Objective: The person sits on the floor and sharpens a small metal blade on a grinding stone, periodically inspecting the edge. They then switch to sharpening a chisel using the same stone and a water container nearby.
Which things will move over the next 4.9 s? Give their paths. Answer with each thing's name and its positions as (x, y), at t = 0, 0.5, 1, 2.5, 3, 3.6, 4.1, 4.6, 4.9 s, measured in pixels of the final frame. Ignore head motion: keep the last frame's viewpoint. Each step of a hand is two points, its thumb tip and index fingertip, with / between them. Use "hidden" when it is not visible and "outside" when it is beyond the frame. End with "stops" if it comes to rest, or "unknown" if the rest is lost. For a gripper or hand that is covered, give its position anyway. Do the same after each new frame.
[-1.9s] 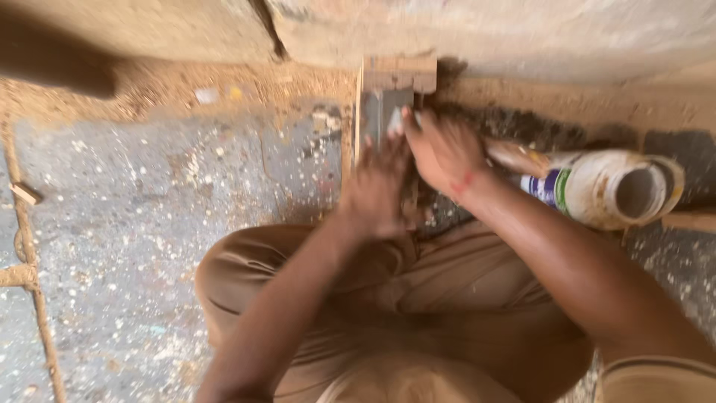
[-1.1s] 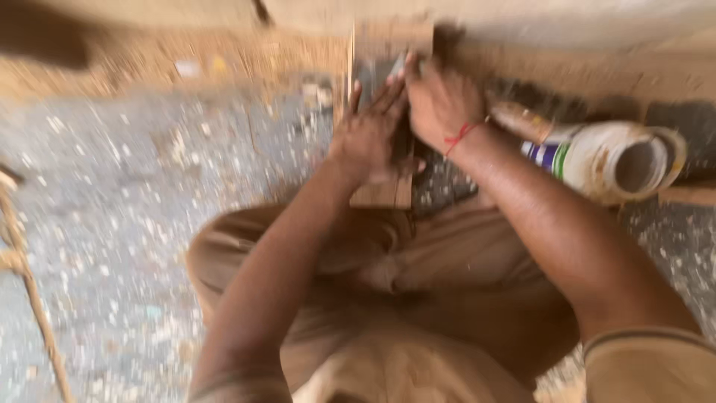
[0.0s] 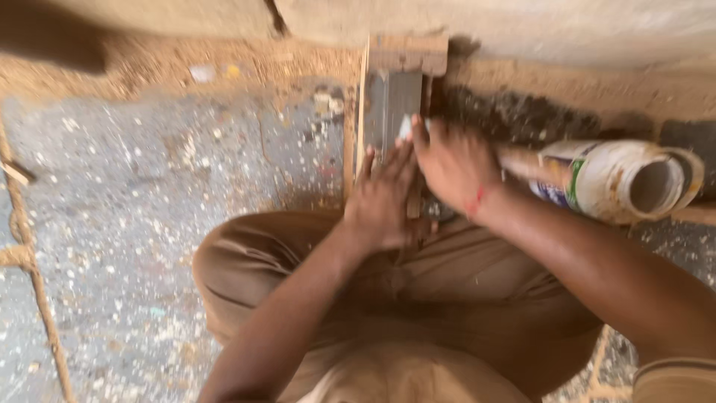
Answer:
wide chisel with wooden handle: (483, 154) (481, 165) (485, 173) (486, 172) (486, 172) (486, 120) (525, 249) (554, 385) outside
left hand: (430, 233)/(415, 148) (431, 238)/(413, 155) (434, 242)/(417, 155) (415, 244)/(412, 161) (407, 247)/(413, 165) (428, 191)/(416, 105) (423, 267)/(416, 230) (440, 358)/(429, 352) (436, 373)/(416, 372)
right hand: (433, 152)/(426, 118) (432, 155)/(423, 122) (432, 159)/(427, 126) (432, 158)/(421, 126) (430, 153)/(422, 120) (425, 115)/(421, 71) (439, 266)/(455, 205) (454, 381)/(472, 338) (447, 399)/(463, 358)

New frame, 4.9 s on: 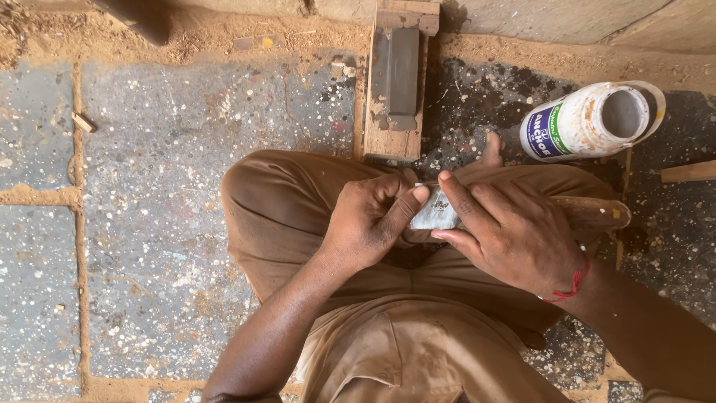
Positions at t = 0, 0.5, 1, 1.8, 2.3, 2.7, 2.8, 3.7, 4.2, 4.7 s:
wide chisel with wooden handle: (517, 210) (513, 209) (505, 203) (488, 203) (467, 190) (424, 169) (421, 174) (440, 133) (441, 130) (444, 119)
left hand: (423, 192)/(409, 213) (428, 215)/(416, 214) (416, 223)/(410, 201) (409, 222)/(408, 188) (402, 198)/(406, 205) (400, 164)/(419, 188) (411, 158)/(413, 187) (422, 140)/(416, 131) (412, 130)/(407, 129) (409, 128)/(398, 137)
right hand: (439, 246)/(444, 176) (441, 246)/(441, 178) (437, 240)/(437, 171) (436, 239)/(421, 179) (436, 186)/(408, 194) (434, 164)/(423, 170) unknown

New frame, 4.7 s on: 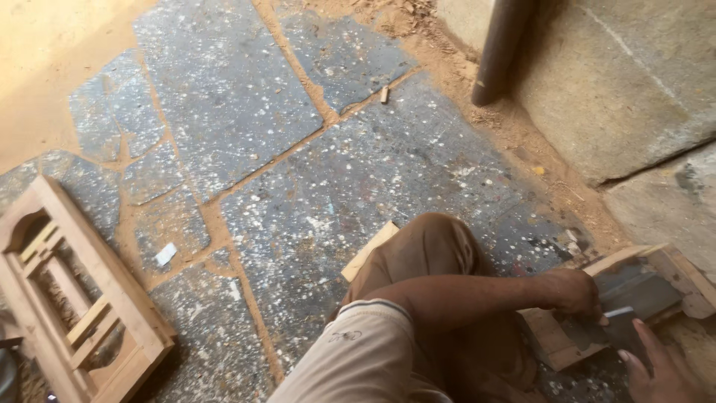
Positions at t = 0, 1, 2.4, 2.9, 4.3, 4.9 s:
wide chisel with wooden handle: (638, 353) (646, 371) (673, 341) (666, 354) (679, 346) (629, 388)
left hand: (597, 320)/(576, 311) (574, 360)/(603, 317) (583, 344)/(617, 297) (592, 353)/(626, 303) (596, 349)/(636, 301) (563, 378)/(602, 332)
right hand: (620, 351)/(634, 315) (608, 357)/(608, 316) (634, 314)/(647, 316) (634, 328)/(635, 315) (647, 333)/(650, 296) (619, 366)/(598, 318)

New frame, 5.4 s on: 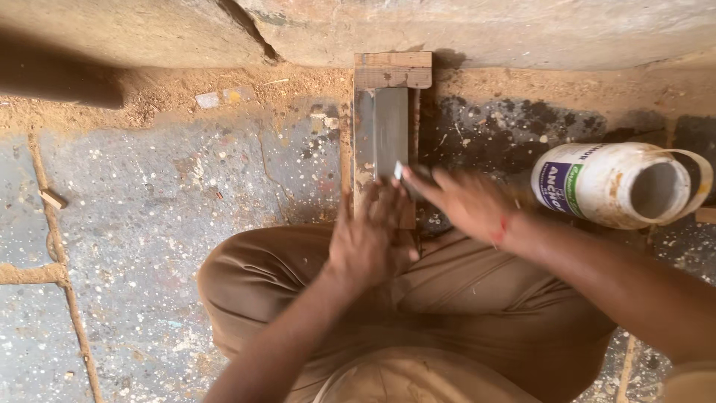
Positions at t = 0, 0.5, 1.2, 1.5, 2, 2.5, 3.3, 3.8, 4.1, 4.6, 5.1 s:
wide chisel with wooden handle: (461, 196) (459, 152) (480, 239) (479, 246) (483, 252) (487, 270) (475, 276) (479, 281) (480, 271) (469, 250) (468, 245)
left hand: (415, 250)/(404, 181) (413, 195)/(379, 132) (397, 233)/(393, 237) (390, 235)/(398, 246) (405, 274)/(408, 249) (407, 287)/(406, 258) (411, 277)/(408, 284) (415, 288)/(417, 291) (412, 291)/(412, 277) (403, 269)/(393, 254) (403, 268)/(383, 258)
right hand: (442, 180)/(402, 153) (441, 157)/(440, 155) (440, 250)/(424, 216) (443, 259)/(425, 228) (448, 265)/(421, 234) (451, 308)/(416, 259) (460, 298)/(448, 301) (457, 297)/(463, 301) (458, 287)/(463, 293) (440, 262)/(451, 271) (438, 257)/(450, 266)

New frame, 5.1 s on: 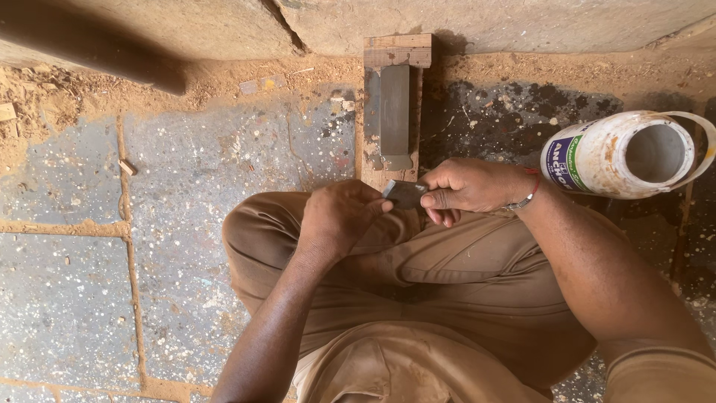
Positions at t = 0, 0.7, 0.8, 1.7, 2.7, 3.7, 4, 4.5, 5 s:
wide chisel with wooden handle: (453, 193) (448, 159) (449, 153) (451, 140) (461, 89) (461, 91) (460, 156) stops
left hand: (389, 209)/(375, 204) (382, 154)/(378, 154) (380, 141)/(376, 145) (417, 181)/(402, 126) (416, 161)/(403, 98) (413, 163)/(409, 99) (418, 198)/(411, 140) (411, 200)/(401, 139) (413, 199)/(410, 131)
right hand: (424, 202)/(440, 217) (413, 177)/(400, 142) (415, 166)/(393, 133) (437, 141)/(406, 115) (432, 111)/(431, 98) (442, 103)/(412, 88) (458, 148)/(412, 132) (447, 149)/(406, 139) (434, 135)/(406, 119)

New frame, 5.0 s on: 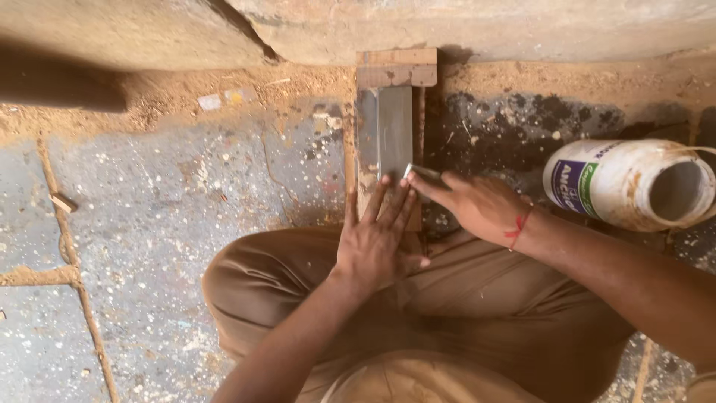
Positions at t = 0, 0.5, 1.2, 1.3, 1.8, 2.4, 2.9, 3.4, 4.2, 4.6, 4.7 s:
wide chisel with wooden handle: (470, 197) (466, 192) (473, 251) (472, 254) (481, 262) (489, 197) (522, 102) (548, 65) (556, 66) (549, 69) (549, 69)
grey sharpening stone: (395, 132) (395, 132) (395, 132) (395, 132) (395, 132) (395, 132) (395, 132) (395, 132) (394, 115) (376, 103) (373, 121)
left hand: (424, 253)/(416, 172) (408, 238)/(375, 175) (401, 257)/(395, 258) (397, 254)/(394, 263) (407, 285)/(411, 275) (402, 267)/(398, 247) (411, 154)/(371, 123) (409, 140)/(364, 113) (410, 138)/(366, 106) (385, 132)/(359, 109) (372, 133)/(353, 115)
right hand: (440, 172)/(407, 152) (442, 198)/(437, 196) (448, 270)/(419, 241) (449, 274)/(422, 246) (461, 285)/(427, 256) (458, 224)/(440, 173) (500, 87)/(527, 45) (542, 40)/(595, 20) (564, 43)/(606, 28) (671, 227)/(666, 234) (616, 243)/(617, 250)

